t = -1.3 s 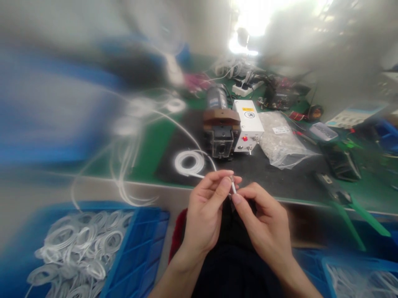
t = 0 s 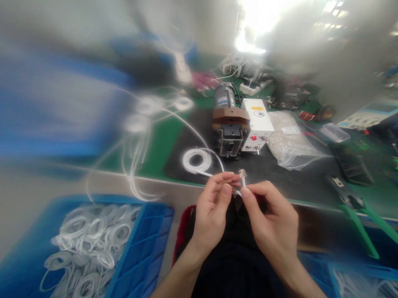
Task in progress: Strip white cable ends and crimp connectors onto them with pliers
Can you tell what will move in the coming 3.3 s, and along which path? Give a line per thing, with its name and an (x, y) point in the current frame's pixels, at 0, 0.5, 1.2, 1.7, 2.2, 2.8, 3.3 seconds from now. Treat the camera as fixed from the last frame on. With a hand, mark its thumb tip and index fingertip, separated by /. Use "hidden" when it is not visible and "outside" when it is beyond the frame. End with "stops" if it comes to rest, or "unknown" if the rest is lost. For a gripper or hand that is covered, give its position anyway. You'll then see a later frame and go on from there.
coiled white cable with clear connector: (197, 160) (190, 158) stops
left hand: (229, 187)/(236, 181) (217, 206)/(222, 204) (219, 202)/(223, 200) (219, 201)/(223, 198) (221, 194)/(223, 192) (220, 195)/(223, 192) (216, 189)/(215, 178)
right hand: (244, 191)/(242, 194) (232, 168)/(232, 176) (226, 165)/(227, 172) (226, 164)/(227, 171) (226, 159)/(227, 166) (227, 160)/(227, 167) (230, 192)/(231, 202)

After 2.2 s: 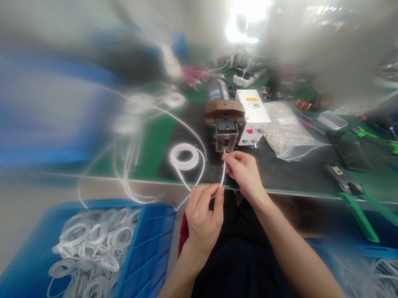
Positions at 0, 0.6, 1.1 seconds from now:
left hand: (220, 191)/(222, 189) (219, 192)/(222, 189) (213, 187)/(211, 175)
right hand: (223, 154)/(224, 162) (224, 156)/(224, 163) (228, 189)/(230, 199)

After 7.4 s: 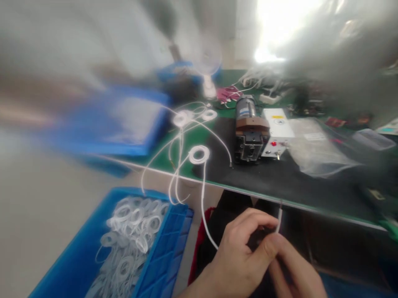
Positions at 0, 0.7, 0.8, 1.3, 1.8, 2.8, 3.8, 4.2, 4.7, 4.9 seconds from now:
coiled white cable with stripped end: (199, 155) (209, 154) stops
left hand: (281, 237)/(283, 228) (274, 220)/(278, 225) (275, 222)/(279, 228) (275, 234)/(281, 239) (274, 230)/(279, 237) (278, 232)/(281, 235) (276, 232)/(282, 234) (271, 233)/(281, 231) (270, 230)/(275, 229) (272, 231)/(277, 230)
right hand: (266, 254)/(258, 245) (289, 237)/(288, 236) (295, 228)/(292, 224) (286, 221)/(285, 225) (286, 221)/(283, 228) (287, 227)/(287, 235) (287, 234)/(290, 235) (289, 246)/(272, 237) (286, 228)/(285, 230) (283, 228)/(284, 231)

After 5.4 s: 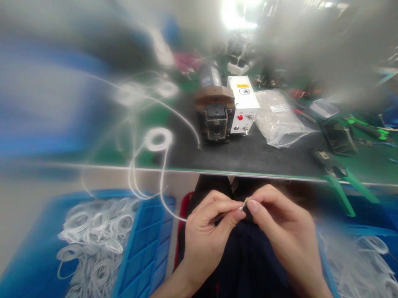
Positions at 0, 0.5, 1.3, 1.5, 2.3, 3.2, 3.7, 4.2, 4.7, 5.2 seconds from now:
left hand: (243, 210)/(246, 210) (242, 210)/(243, 209) (241, 211)/(247, 209) (241, 211)/(245, 208) (242, 213)/(244, 213) (233, 211)/(241, 205) (235, 211)/(241, 207) (237, 210)/(240, 209) (231, 205)/(235, 212) (232, 203)/(235, 210)
right hand: (250, 202)/(251, 212) (248, 201)/(249, 213) (248, 204)/(250, 214) (248, 207)/(251, 217) (246, 203)/(248, 213) (248, 209)/(250, 216) (248, 206)/(250, 217) (245, 209)/(248, 221) (239, 212)/(241, 223) (240, 209)/(242, 216)

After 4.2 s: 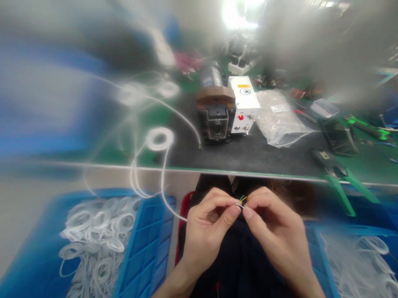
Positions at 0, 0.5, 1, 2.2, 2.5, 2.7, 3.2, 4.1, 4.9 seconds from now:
left hand: (238, 209)/(241, 208) (231, 204)/(235, 211) (232, 202)/(235, 209) (238, 204)/(241, 211) (238, 203)/(241, 210) (236, 203)/(240, 207) (239, 206)/(239, 213) (238, 204)/(242, 204) (238, 201)/(239, 207)
right hand: (246, 208)/(248, 220) (240, 210)/(241, 221) (240, 208)/(243, 214) (245, 200)/(247, 209) (245, 201)/(246, 207) (244, 203)/(247, 212) (245, 201)/(248, 209) (247, 201)/(248, 210) (244, 198)/(246, 207)

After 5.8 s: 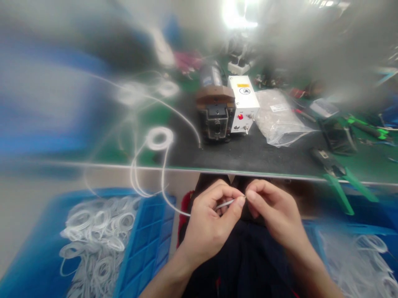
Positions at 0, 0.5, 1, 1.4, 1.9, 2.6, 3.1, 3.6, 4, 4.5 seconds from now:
coiled white cable with stripped end: (159, 138) (161, 138) (162, 137) (163, 137) (163, 138) (170, 136) (172, 136) (171, 136) (173, 136) (178, 135)
left hand: (242, 198)/(243, 204) (243, 199)/(243, 203) (244, 201)/(245, 206) (244, 199)/(242, 204) (243, 197)/(243, 202) (261, 194)/(258, 197) (257, 193)/(258, 198) (256, 192)/(257, 199) (258, 195)/(259, 202) (261, 196)/(263, 202)
right hand: (246, 193)/(248, 202) (247, 191)/(249, 200) (249, 194)/(251, 204) (248, 193)/(250, 202) (246, 191)/(250, 202) (266, 184)/(268, 197) (265, 184)/(266, 198) (263, 186)/(265, 198) (266, 189)/(269, 201) (272, 187)/(273, 199)

